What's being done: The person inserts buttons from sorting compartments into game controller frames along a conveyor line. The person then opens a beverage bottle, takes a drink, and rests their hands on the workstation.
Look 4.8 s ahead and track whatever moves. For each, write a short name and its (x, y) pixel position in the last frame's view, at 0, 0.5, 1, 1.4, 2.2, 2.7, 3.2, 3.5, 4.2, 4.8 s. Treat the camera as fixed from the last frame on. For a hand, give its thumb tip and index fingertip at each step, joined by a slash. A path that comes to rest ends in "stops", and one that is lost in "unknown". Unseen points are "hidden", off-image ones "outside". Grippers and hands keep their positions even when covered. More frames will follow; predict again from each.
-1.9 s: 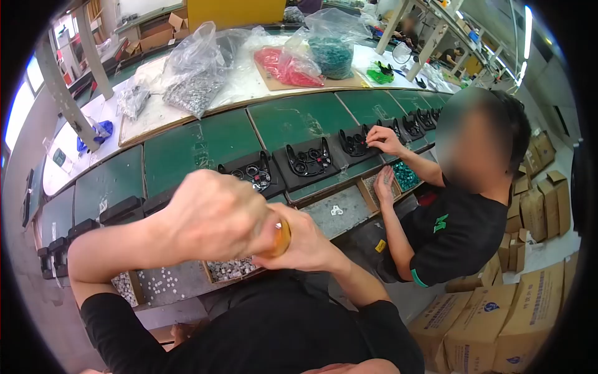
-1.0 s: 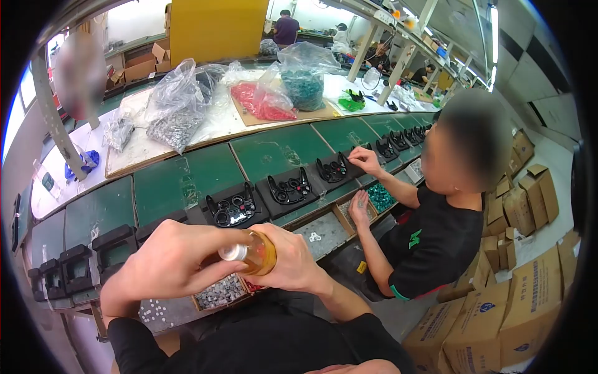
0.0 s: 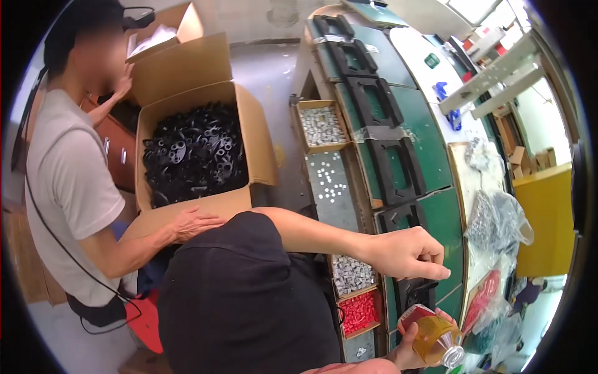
amber drink bottle with yellow and red label: (431, 337) (437, 333) (439, 329) (438, 327) (442, 325) (446, 358) outside outside hidden hidden
white bottle cap: hidden hidden hidden hidden hidden (387, 238) (398, 236) (401, 236) stops
left hand: (439, 277)/(423, 276) (442, 262)/(429, 261) (441, 254)/(428, 255) (440, 250)/(426, 251) (435, 241)/(427, 243) (392, 223)/(393, 242) (405, 221)/(403, 241) (408, 221)/(407, 242) stops
right hand: (414, 320)/(454, 320) (422, 317)/(464, 319) (425, 314)/(471, 318) (422, 314)/(473, 317) (425, 310)/(459, 304) (432, 338)/(473, 340) (454, 364)/outside unknown

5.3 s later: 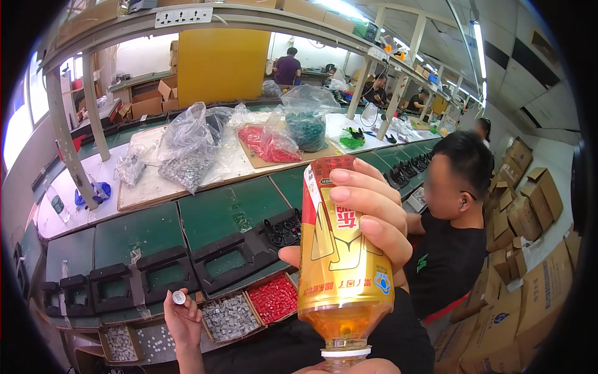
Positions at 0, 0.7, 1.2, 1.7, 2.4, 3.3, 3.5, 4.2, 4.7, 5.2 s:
amber drink bottle with yellow and red label: (344, 252) (343, 255) (341, 257) (339, 260) (339, 262) (336, 264) stops
right hand: (276, 254)/(356, 224) (276, 251)/(358, 227) (273, 254)/(355, 227) (275, 253)/(356, 229) (273, 255)/(355, 233) (274, 257)/(351, 238) (272, 259)/(349, 241) stops

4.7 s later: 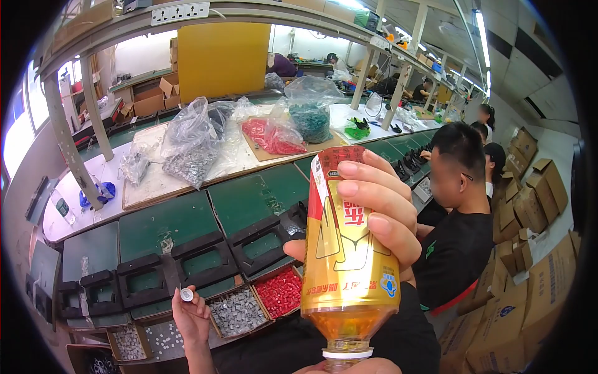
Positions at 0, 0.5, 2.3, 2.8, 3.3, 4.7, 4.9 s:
amber drink bottle with yellow and red label: (349, 250) (349, 251) (349, 251) (356, 249) (369, 289) (328, 314) (328, 317)
white bottle cap: (187, 295) hidden (187, 295) (187, 295) (205, 298) (323, 310) (329, 314)
right hand: (284, 244)/(365, 220) (287, 243)/(367, 223) (285, 242)/(367, 224) (294, 243)/(374, 224) (333, 295)/(350, 243) (321, 325)/(334, 302) (323, 330)/(333, 305)

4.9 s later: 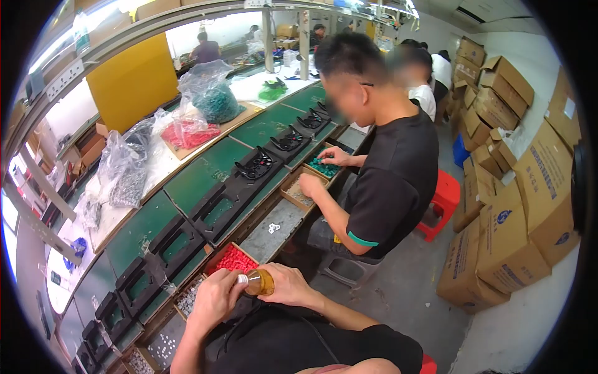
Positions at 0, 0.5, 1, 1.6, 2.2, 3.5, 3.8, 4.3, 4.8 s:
amber drink bottle with yellow and red label: (260, 282) (260, 275) (231, 275) (246, 294) (272, 271) (108, 210) (91, 211) (96, 216) (92, 216)
white bottle cap: (242, 280) (242, 270) (231, 263) (213, 251) (245, 223) hidden hidden hidden hidden
left hand: (245, 285)/(241, 279) (243, 279)/(242, 262) (222, 244)/(228, 239) (234, 269)/(235, 274) (255, 252)/(256, 257) (109, 204)/(101, 207) (95, 205)/(88, 211) (100, 210)/(91, 225) (95, 184)/(97, 192)
right hand: (260, 295)/(260, 269) (255, 294)/(258, 263) (227, 298)/(227, 270) (254, 314)/(216, 295) (283, 277)/(241, 292) (237, 256)/(245, 224) (239, 255)/(244, 227) (244, 255)/(244, 234) (231, 252)/(233, 220)

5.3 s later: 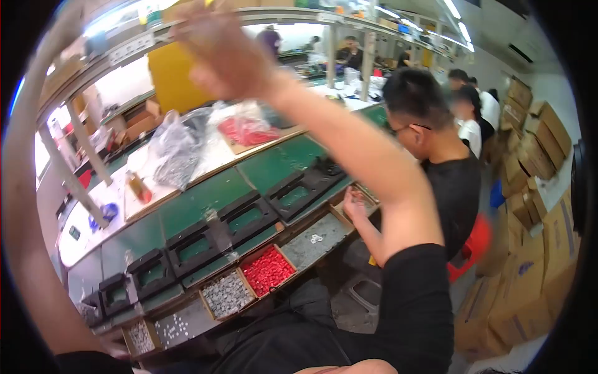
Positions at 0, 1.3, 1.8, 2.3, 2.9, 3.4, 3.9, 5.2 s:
left hand: (90, 47)/(80, 56) (145, 361)/(134, 353) (150, 353)/(138, 343) (158, 345)/(145, 332) (160, 362)/(144, 345) unknown

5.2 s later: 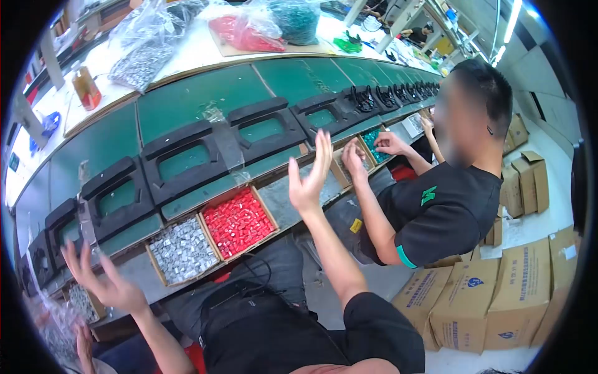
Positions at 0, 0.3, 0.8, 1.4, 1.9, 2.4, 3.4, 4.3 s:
left hand: (100, 251)/(86, 238) (144, 283)/(130, 270) (131, 271)/(119, 259) (131, 279)/(127, 269) (132, 279)/(130, 272) (134, 278)/(132, 273) (138, 275)/(133, 271) unknown
right hand: (290, 160)/(318, 134) (294, 188)/(315, 166) (285, 188)/(302, 166) (284, 191)/(290, 177) (289, 186)/(295, 179) (287, 187)/(291, 181) stops

